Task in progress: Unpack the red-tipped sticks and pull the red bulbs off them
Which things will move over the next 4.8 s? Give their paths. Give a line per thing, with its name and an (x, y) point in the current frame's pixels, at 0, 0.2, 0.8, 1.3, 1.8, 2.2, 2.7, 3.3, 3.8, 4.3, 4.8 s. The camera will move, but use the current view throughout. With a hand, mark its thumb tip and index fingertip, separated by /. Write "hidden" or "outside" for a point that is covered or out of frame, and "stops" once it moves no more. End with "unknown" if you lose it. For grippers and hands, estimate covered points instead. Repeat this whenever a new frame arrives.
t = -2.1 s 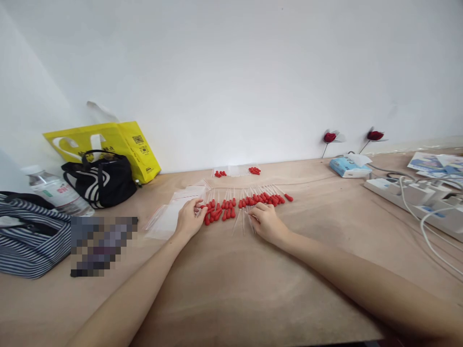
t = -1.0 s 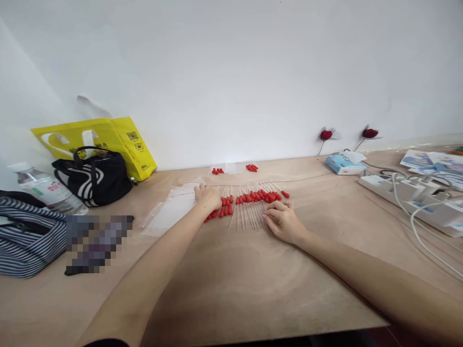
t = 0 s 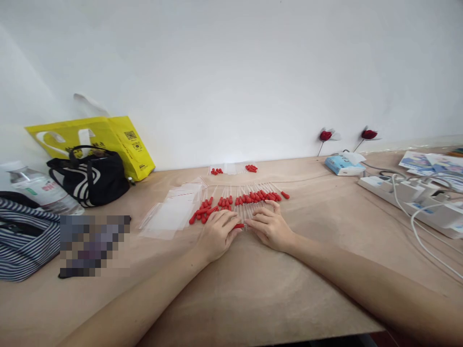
red rubber bulb: (238, 226) (240, 229) (225, 220) (198, 204) (193, 221) hidden hidden hidden hidden hidden hidden
clear glass tube: (250, 224) (249, 226) (253, 218) (248, 212) (239, 219) hidden hidden hidden hidden hidden hidden
red rubber bulb: hidden hidden hidden hidden hidden hidden (231, 225) (240, 228) (242, 232) (241, 232) (234, 226)
clear glass tube: hidden hidden hidden hidden hidden hidden (248, 219) (249, 226) (250, 230) (250, 231) (254, 226)
left hand: (240, 229)/(241, 224) (239, 228)/(245, 223) (222, 220)/(226, 218) (203, 206)/(200, 202) (203, 199)/(200, 202) (213, 198)/(209, 199) (235, 226)/(233, 226) (241, 231)/(245, 224) (240, 232)/(244, 232) (238, 232)/(246, 230) (230, 226)/(236, 221)
right hand: (250, 226)/(243, 224) (248, 229)/(242, 226) (260, 222)/(252, 218) (251, 212)/(245, 214) (240, 220)/(242, 224) (252, 216)/(249, 217) (259, 226)/(256, 211) (250, 230)/(243, 226) (251, 232)/(247, 232) (251, 233)/(247, 232) (257, 225)/(251, 222)

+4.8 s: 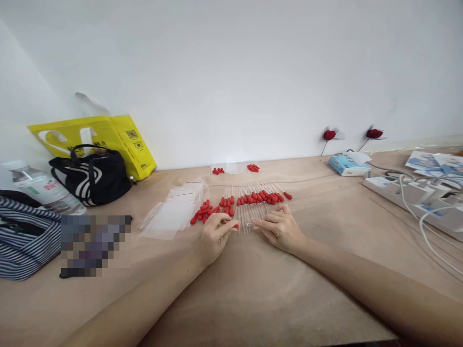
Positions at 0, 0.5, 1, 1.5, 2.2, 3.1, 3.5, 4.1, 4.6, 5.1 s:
red rubber bulb: (235, 227) (193, 206) (192, 214) (193, 216) hidden hidden hidden hidden hidden hidden
clear glass tube: (256, 227) (253, 213) (246, 221) hidden hidden hidden hidden hidden hidden hidden
red rubber bulb: hidden hidden hidden hidden (237, 225) (242, 231) (242, 231) (231, 225) (196, 204) (194, 207)
clear glass tube: hidden hidden hidden hidden (252, 225) (251, 230) (251, 230) (256, 222) (255, 211) (250, 217)
left hand: (232, 227)/(237, 222) (194, 208)/(191, 203) (198, 202)/(195, 206) (205, 203)/(201, 205) (236, 227)/(235, 228) (239, 231)/(245, 231) (237, 230)/(247, 231) (231, 225)/(237, 226) (197, 205)/(192, 200) (197, 201)/(196, 205)
right hand: (259, 226)/(253, 222) (259, 212)/(254, 212) (247, 219)/(248, 221) (265, 218)/(262, 217) (256, 226)/(252, 214) (253, 231)/(248, 230) (254, 232)/(248, 232) (260, 224)/(254, 222) (260, 213)/(254, 213) (253, 214)/(253, 218)

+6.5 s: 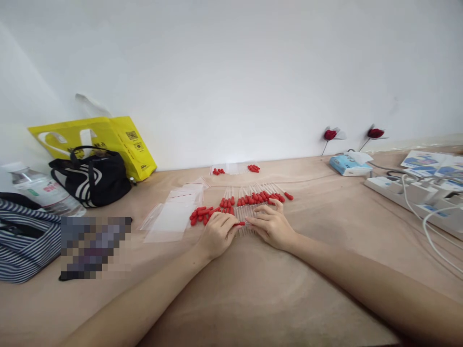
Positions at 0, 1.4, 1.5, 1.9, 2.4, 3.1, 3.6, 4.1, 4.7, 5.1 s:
red rubber bulb: (240, 224) (244, 230) (234, 226) (202, 201) (197, 205) hidden hidden hidden hidden hidden
clear glass tube: (250, 223) (252, 230) (259, 225) (269, 206) (261, 216) hidden hidden hidden hidden hidden
red rubber bulb: hidden hidden hidden hidden hidden hidden (219, 188) (236, 219) (242, 223) (244, 226)
clear glass tube: hidden hidden hidden hidden hidden hidden (222, 177) (253, 217) (254, 223) (253, 225)
left hand: (241, 226)/(239, 226) (234, 229)/(244, 231) (233, 227)/(240, 229) (202, 204)/(204, 195) (203, 203)/(201, 203) (221, 200)/(215, 202) (218, 192)/(216, 196) (234, 221)/(233, 225) (243, 227)/(244, 221) (242, 227)/(247, 225)
right hand: (251, 226)/(246, 222) (259, 230)/(252, 230) (262, 226)/(256, 225) (274, 211)/(265, 207) (265, 214)/(259, 215) (268, 212)/(267, 214) (272, 211)/(272, 214) (273, 207)/(269, 205) (256, 223)/(247, 222) (258, 225)/(248, 227)

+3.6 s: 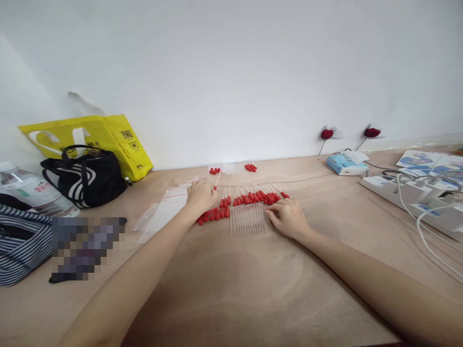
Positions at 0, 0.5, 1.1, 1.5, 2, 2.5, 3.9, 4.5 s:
red rubber bulb: (215, 188) (232, 219) (237, 224) (240, 227) (240, 229) (228, 219) hidden hidden
clear glass tube: (218, 177) (249, 217) (249, 223) (249, 226) (249, 228) (261, 215) hidden hidden
left hand: (214, 192)/(212, 196) (230, 221)/(229, 225) (238, 227)/(239, 221) (237, 227)/(243, 226) (231, 229)/(242, 232) (224, 220)/(230, 216) (227, 199)/(218, 200) (224, 212)/(222, 215)
right hand: (269, 211)/(268, 214) (269, 208)/(265, 205) (251, 224)/(243, 223) (254, 226)/(243, 227) (255, 227)/(243, 230) (262, 216)/(257, 212) (253, 224)/(254, 219) (262, 215)/(260, 202)

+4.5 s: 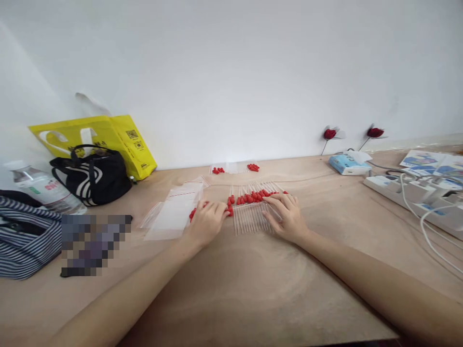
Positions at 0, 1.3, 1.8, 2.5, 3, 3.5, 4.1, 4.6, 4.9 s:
red rubber bulb: (227, 210) (243, 230) (245, 231) (215, 205) (196, 202) hidden hidden hidden hidden
clear glass tube: (245, 205) (252, 228) (252, 230) (271, 207) (267, 215) hidden hidden hidden hidden
red rubber bulb: hidden hidden hidden hidden hidden hidden (217, 188) (230, 218) (233, 221)
clear glass tube: hidden hidden hidden hidden hidden hidden (221, 176) (247, 208) (251, 217)
left hand: (228, 210)/(225, 212) (238, 229)/(247, 229) (238, 231)/(247, 233) (213, 209)/(218, 198) (196, 203)/(193, 203) (223, 199)/(217, 202) (218, 190)/(215, 194) (228, 223)/(227, 224) (232, 223)/(232, 224)
right hand: (265, 213)/(263, 200) (259, 229)/(247, 230) (260, 231)/(248, 231) (277, 210)/(268, 205) (270, 216)/(263, 217) (272, 213)/(268, 215) (267, 234)/(264, 214) (264, 224)/(261, 209) (264, 222)/(260, 204)

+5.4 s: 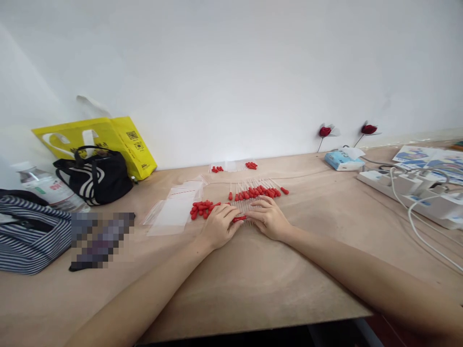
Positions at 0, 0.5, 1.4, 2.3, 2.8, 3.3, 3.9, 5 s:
red rubber bulb: (239, 219) (242, 220) (242, 222) (193, 204) hidden hidden hidden hidden
clear glass tube: (252, 218) (251, 220) (250, 222) (271, 209) hidden hidden hidden hidden
red rubber bulb: hidden hidden hidden hidden hidden hidden (229, 210) (241, 220)
clear glass tube: hidden hidden hidden hidden hidden hidden (247, 208) (249, 219)
left hand: (242, 220)/(242, 215) (239, 222)/(245, 224) (238, 223)/(244, 223) (194, 200)/(192, 201) (213, 195)/(210, 198) unknown
right hand: (249, 218)/(244, 217) (251, 223)/(244, 224) (257, 221)/(247, 223) (276, 206)/(271, 207) (265, 207)/(263, 208) (264, 204)/(260, 207) (261, 206)/(259, 194) (254, 219)/(242, 221)

